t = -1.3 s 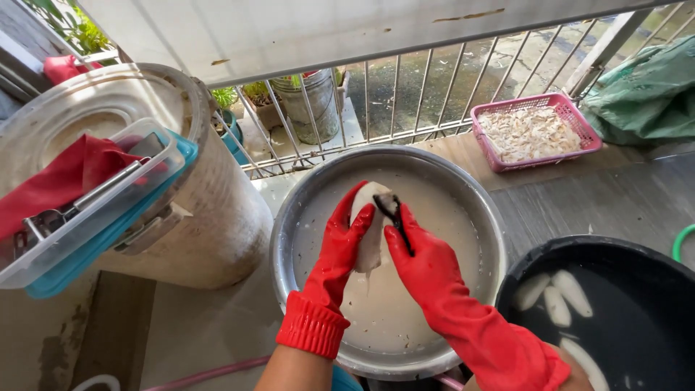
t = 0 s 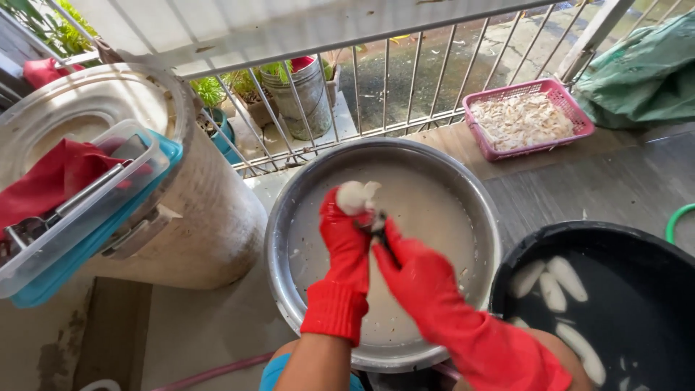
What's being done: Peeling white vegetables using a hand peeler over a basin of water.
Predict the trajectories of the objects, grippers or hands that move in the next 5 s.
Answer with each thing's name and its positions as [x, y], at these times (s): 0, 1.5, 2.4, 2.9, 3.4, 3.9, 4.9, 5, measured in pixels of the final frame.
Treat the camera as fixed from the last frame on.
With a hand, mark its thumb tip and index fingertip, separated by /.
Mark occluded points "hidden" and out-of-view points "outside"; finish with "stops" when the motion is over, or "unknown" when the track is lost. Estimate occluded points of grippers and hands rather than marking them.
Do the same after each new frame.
white root vegetable: [355, 203] [341, 211] [347, 209] [358, 217] [351, 205] [330, 231] [365, 292] [368, 270]
black hand peeler: [381, 235] [369, 252] [370, 230] [382, 207] [373, 235] [413, 232] [418, 266] [413, 243]
left hand: [378, 212]/[360, 188] [334, 176]/[332, 181] [355, 187]/[334, 174] [352, 181]/[345, 173] [343, 177]/[338, 165] [349, 226]/[329, 211] [374, 296]/[371, 284] [377, 269]/[375, 259]
right hand: [378, 245]/[388, 216] [367, 258]/[370, 233] [368, 248]/[371, 220] [378, 221]/[384, 194] [368, 245]/[376, 213] [410, 244]/[416, 227] [421, 278]/[420, 272] [416, 251]/[420, 248]

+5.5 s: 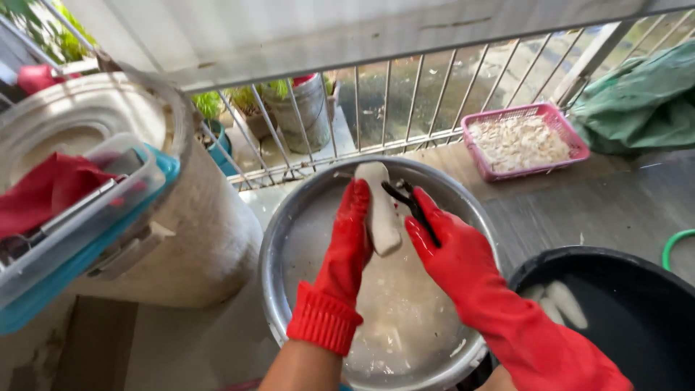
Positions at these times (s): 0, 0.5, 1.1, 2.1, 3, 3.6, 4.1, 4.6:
white root vegetable: [379, 207] [363, 203] [365, 208] [347, 203] [351, 209] [355, 204] [358, 212] [359, 209]
black hand peeler: [412, 206] [386, 235] [389, 223] [387, 242] [385, 232] [376, 246] [402, 222] [392, 229]
left hand: [380, 176]/[374, 181] [354, 180]/[347, 171] [364, 176]/[346, 171] [329, 180]/[345, 177] [334, 189]/[353, 194] [348, 182]/[344, 173] [342, 180]/[345, 179] [356, 179]/[340, 174]
right hand: [405, 230]/[411, 198] [390, 256]/[391, 222] [387, 249]/[388, 224] [389, 270]/[386, 223] [380, 257]/[383, 224] [377, 274]/[382, 226] [400, 240]/[406, 212] [391, 253]/[396, 222]

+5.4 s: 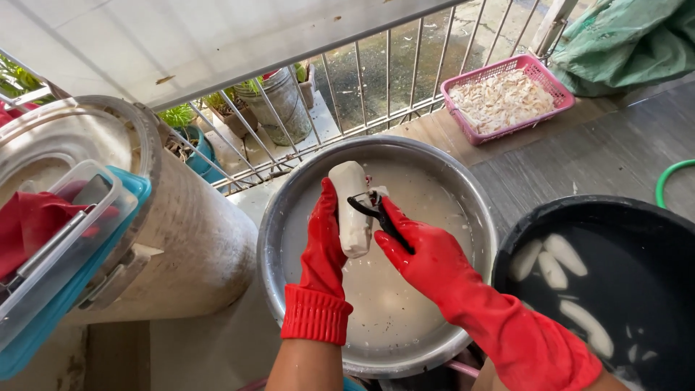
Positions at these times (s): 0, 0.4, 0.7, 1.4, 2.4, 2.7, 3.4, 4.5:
white root vegetable: [352, 210] [345, 210] [366, 214] [331, 220] [370, 270] [362, 211] [353, 188] [373, 199]
black hand peeler: [380, 216] [379, 230] [385, 196] [418, 203] [408, 250] [388, 240] [387, 226] [395, 198]
left hand: [333, 171]/[354, 180] [340, 175]/[330, 180] [387, 207]/[360, 169] [345, 212]/[324, 198] [370, 254]/[379, 248] [353, 195]/[364, 198] [346, 165]/[343, 172] [365, 171]/[358, 172]
right hand: [379, 235]/[384, 201] [383, 251]/[387, 218] [379, 216]/[389, 183] [422, 223]/[426, 200] [410, 259]/[409, 247] [391, 257]/[389, 233] [384, 243]/[391, 224] [394, 218]/[394, 186]

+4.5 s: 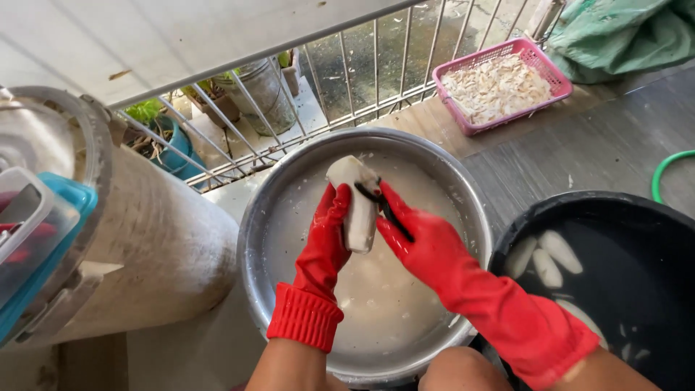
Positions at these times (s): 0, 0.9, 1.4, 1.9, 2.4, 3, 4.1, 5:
white root vegetable: [358, 204] [376, 219] [380, 207] [361, 211] [352, 202] [348, 200] [358, 197] [348, 190]
black hand peeler: [382, 203] [403, 202] [407, 197] [395, 209] [382, 218] [386, 240] [389, 210] [383, 224]
left hand: [348, 175]/[343, 172] [381, 195]/[366, 175] [380, 176]/[361, 167] [341, 177]/[355, 174] [323, 173]/[353, 175] [319, 175]/[350, 181] [338, 171]/[370, 174] [335, 156]/[317, 166]
right hand: [381, 226]/[382, 189] [402, 227]/[404, 192] [400, 226]/[407, 185] [395, 236]/[397, 199] [384, 246]/[386, 208] [387, 261]/[385, 227] [389, 240]/[391, 201] [384, 248]/[385, 214]

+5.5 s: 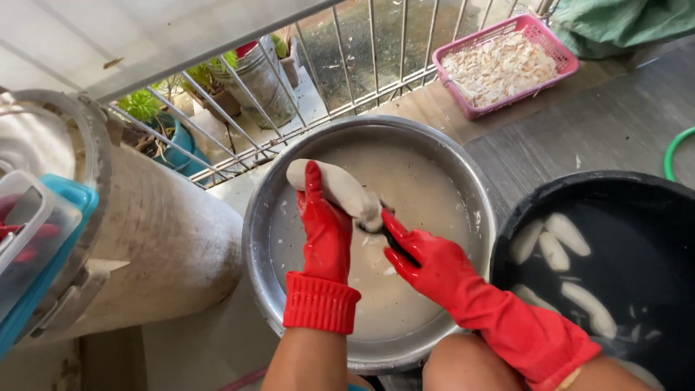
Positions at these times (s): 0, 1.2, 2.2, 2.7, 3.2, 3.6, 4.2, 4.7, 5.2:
white root vegetable: [338, 189] [361, 264] [347, 207] [339, 192] [339, 195] [341, 201] [371, 205] [379, 192] [382, 187]
black hand peeler: [387, 231] [416, 251] [398, 239] [385, 212] [387, 234] [394, 244] [404, 215] [409, 199] [403, 193]
left hand: [310, 159]/[303, 176] [372, 272]/[370, 255] [320, 178]/[345, 186] [305, 169]/[329, 178] [302, 165]/[326, 175] [304, 167]/[327, 177] [419, 220]/[375, 166] [410, 220]/[354, 163] [406, 216]/[349, 162]
right hand: [389, 255]/[386, 232] [419, 265]/[419, 252] [406, 260]/[396, 224] [396, 243]/[389, 204] [389, 262]/[394, 249] [399, 267]/[399, 244] [410, 236]/[406, 209] [411, 226]/[412, 192] [406, 228]/[409, 191]

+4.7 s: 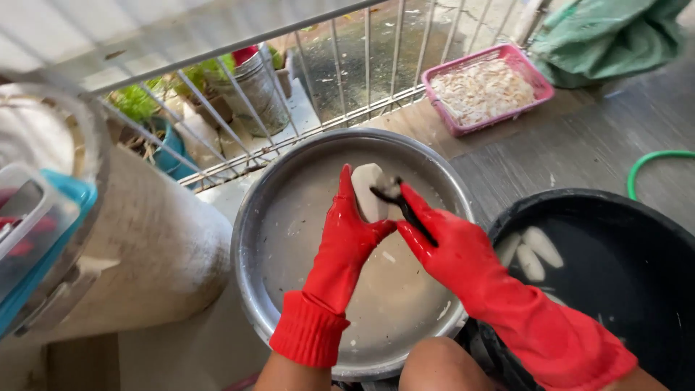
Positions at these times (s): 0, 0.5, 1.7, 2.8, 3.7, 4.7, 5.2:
white root vegetable: [371, 195] [374, 191] [364, 204] [327, 242] [350, 255] [329, 240] [410, 248]
black hand peeler: [400, 202] [394, 197] [390, 222] [411, 282] [372, 249] [377, 272] [415, 302]
left hand: [400, 221]/[349, 167] [395, 219]/[344, 167] [358, 223]/[369, 187] [342, 235]/[327, 220] [333, 230]/[341, 231] [302, 227]/[319, 230] [424, 225]/[414, 220]
right hand: [401, 227]/[402, 196] [396, 229]/[399, 195] [397, 248]/[395, 204] [417, 295]/[413, 272] [379, 266]/[376, 245] [384, 287]/[376, 260] [416, 311]/[414, 296]

